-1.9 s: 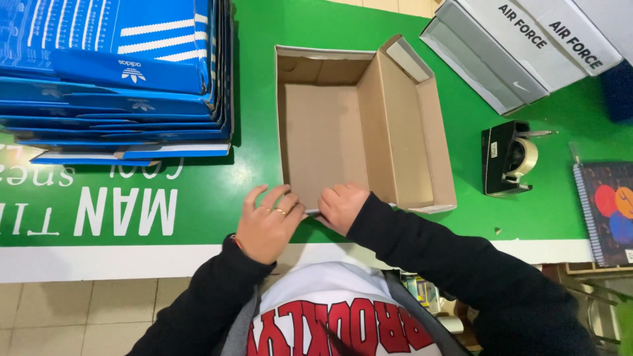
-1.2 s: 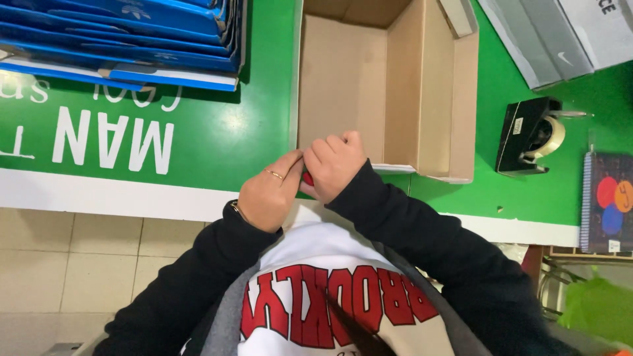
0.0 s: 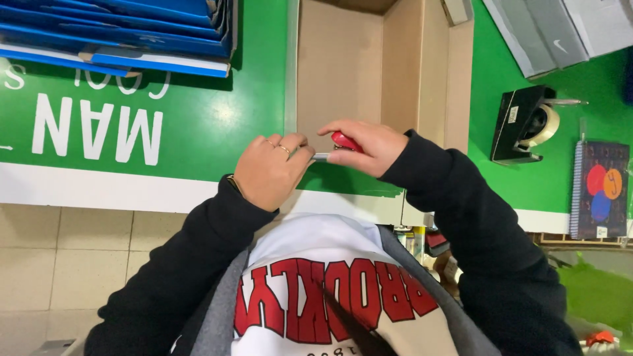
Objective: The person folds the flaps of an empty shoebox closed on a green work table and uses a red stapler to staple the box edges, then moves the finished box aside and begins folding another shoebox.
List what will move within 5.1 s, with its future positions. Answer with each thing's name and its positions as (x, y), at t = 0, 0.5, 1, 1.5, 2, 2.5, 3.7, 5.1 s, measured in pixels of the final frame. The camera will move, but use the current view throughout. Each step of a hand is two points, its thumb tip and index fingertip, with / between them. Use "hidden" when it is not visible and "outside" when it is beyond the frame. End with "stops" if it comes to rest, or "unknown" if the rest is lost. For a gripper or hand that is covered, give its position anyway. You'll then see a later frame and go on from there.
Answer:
grey Nike Air shoebox: (376, 71) (370, 78) (372, 79) (370, 78) (372, 80) (379, 86) (378, 84) (379, 74)
red and yellow stapler: (345, 142) (328, 160) (339, 170) (338, 177) (344, 169) (404, 165) (394, 159) (375, 175)
left hand: (311, 164)/(309, 153) (308, 166)/(312, 154) (309, 172)/(314, 166) (301, 186)/(319, 169) (312, 175)/(322, 166) (312, 178)/(322, 170) (311, 166)/(320, 160) (360, 189)/(362, 168)
right hand: (332, 161)/(323, 133) (323, 183)/(325, 149) (332, 187)/(337, 152) (338, 190)/(344, 166) (344, 184)/(346, 156) (397, 176)/(408, 148) (384, 175)/(393, 144) (375, 186)/(383, 151)

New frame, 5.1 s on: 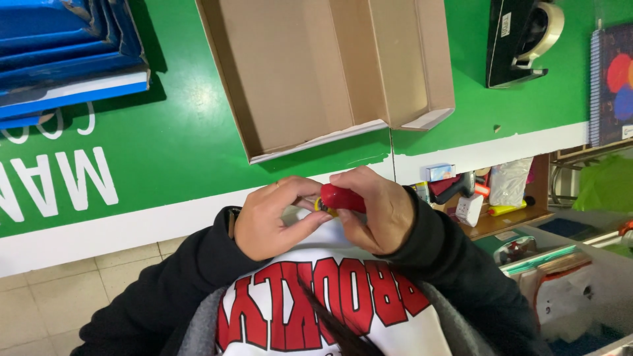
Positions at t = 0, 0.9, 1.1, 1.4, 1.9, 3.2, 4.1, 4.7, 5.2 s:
grey Nike Air shoebox: (326, 64) (326, 64) (326, 64) (326, 64) (326, 64) (323, 53) (320, 46) (328, 45) (324, 59)
red and yellow stapler: (339, 200) (341, 211) (338, 216) (336, 207) (338, 206) (356, 160) (350, 159) (427, 190) (369, 206)
left hand: (326, 219)/(323, 194) (325, 241)/(326, 211) (327, 247)/(327, 213) (321, 227)/(310, 186) (326, 228)/(327, 170) (318, 172)/(323, 149) (317, 164)/(320, 136) (313, 163)/(320, 139) (325, 152)/(319, 138)
right hand: (343, 209)/(340, 175) (344, 217)/(350, 189) (348, 223)/(344, 204) (345, 218)/(333, 187) (332, 242)/(323, 180) (357, 173)/(348, 139) (357, 170)/(342, 134) (402, 205)/(413, 158) (352, 223)/(364, 190)

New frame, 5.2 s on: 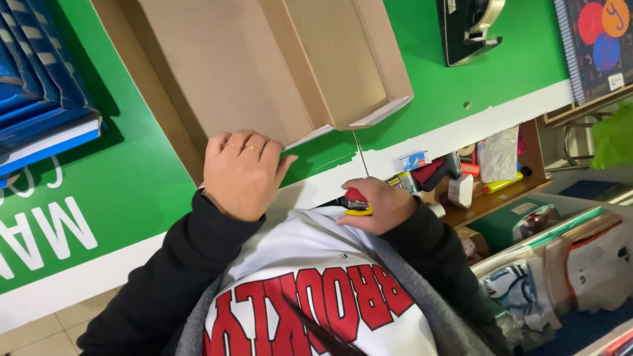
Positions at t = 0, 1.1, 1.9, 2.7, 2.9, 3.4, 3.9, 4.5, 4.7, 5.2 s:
grey Nike Air shoebox: (257, 69) (265, 62) (280, 20) (251, 45) (258, 35) (254, 17) (242, 32) (214, 72) (280, 86) (332, 128)
red and yellow stapler: (357, 202) hidden hidden (435, 123) stops
left hand: (289, 158)/(278, 147) (165, 198)/(136, 176) (258, 225)/(249, 207) (204, 189)/(196, 179) (194, 118)/(149, 73) (93, 17)/(82, 3) (41, 16)/outside (36, 75)/(72, 37) (42, 125)/(84, 86) (240, 293)/(166, 177)
right hand: (341, 223)/(346, 187) (430, 120)/(420, 131) (417, 44)/outside (373, 144)/(353, 127) (356, 154)/(335, 139) (362, 126)/(359, 96) (323, 155)/(356, 98) (318, 207)/(325, 149) (345, 174)/(345, 133) (339, 157)/(333, 121)

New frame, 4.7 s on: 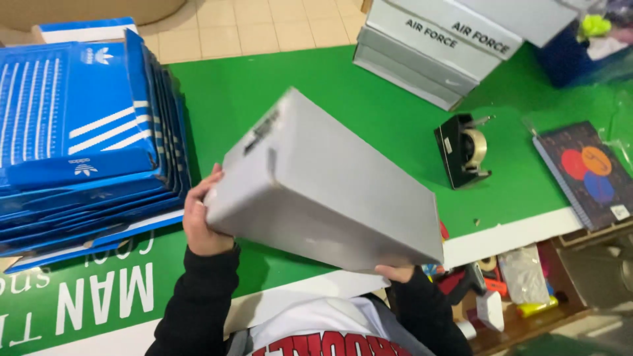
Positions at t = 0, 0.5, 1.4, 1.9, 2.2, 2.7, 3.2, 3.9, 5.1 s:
grey Nike Air shoebox: (321, 193) (356, 219) (272, 197) (312, 165) (364, 95) stops
left hand: (193, 203)/(214, 186) (286, 301)/(263, 219) (173, 188)/(175, 171) unknown
right hand: (371, 267)/(370, 232) (367, 255)/(361, 224) (382, 261)/(374, 228) (395, 224)/(386, 204) (449, 180)/(451, 173) (446, 212)/(453, 211) (466, 212)/(472, 214) outside (478, 255)/(478, 251)

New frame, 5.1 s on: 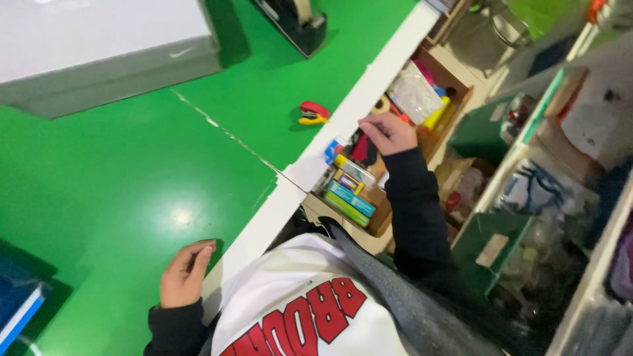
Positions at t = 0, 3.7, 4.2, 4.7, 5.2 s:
flattened grey shoebox: hidden outside hidden outside (206, 251)
left hand: (204, 251)/(207, 243) outside outside outside outside/(183, 342)

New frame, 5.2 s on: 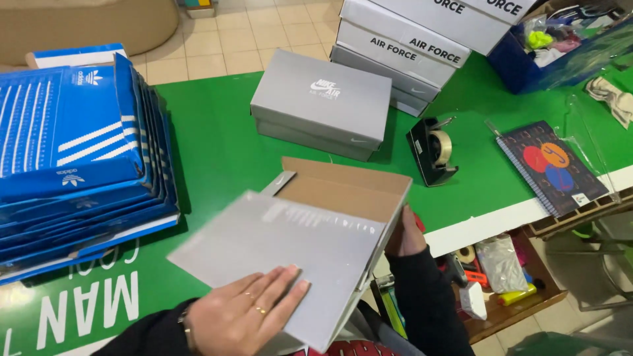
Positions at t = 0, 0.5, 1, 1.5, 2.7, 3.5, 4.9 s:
flattened grey shoebox: (302, 247) (295, 228) (289, 228) (269, 243) (267, 263) (283, 319) (240, 240)
left hand: (272, 310)/(295, 276) (299, 287)/(302, 261) (228, 252)/(208, 231) (181, 282)/(200, 274) outside (189, 254)/(198, 257) (239, 290)/(231, 263)
right hand: (409, 204)/(386, 192) (363, 202)/(360, 191) (335, 241)/(346, 214) (359, 307)/(358, 296) (344, 334)/(333, 286) outside (334, 302)/(315, 297)

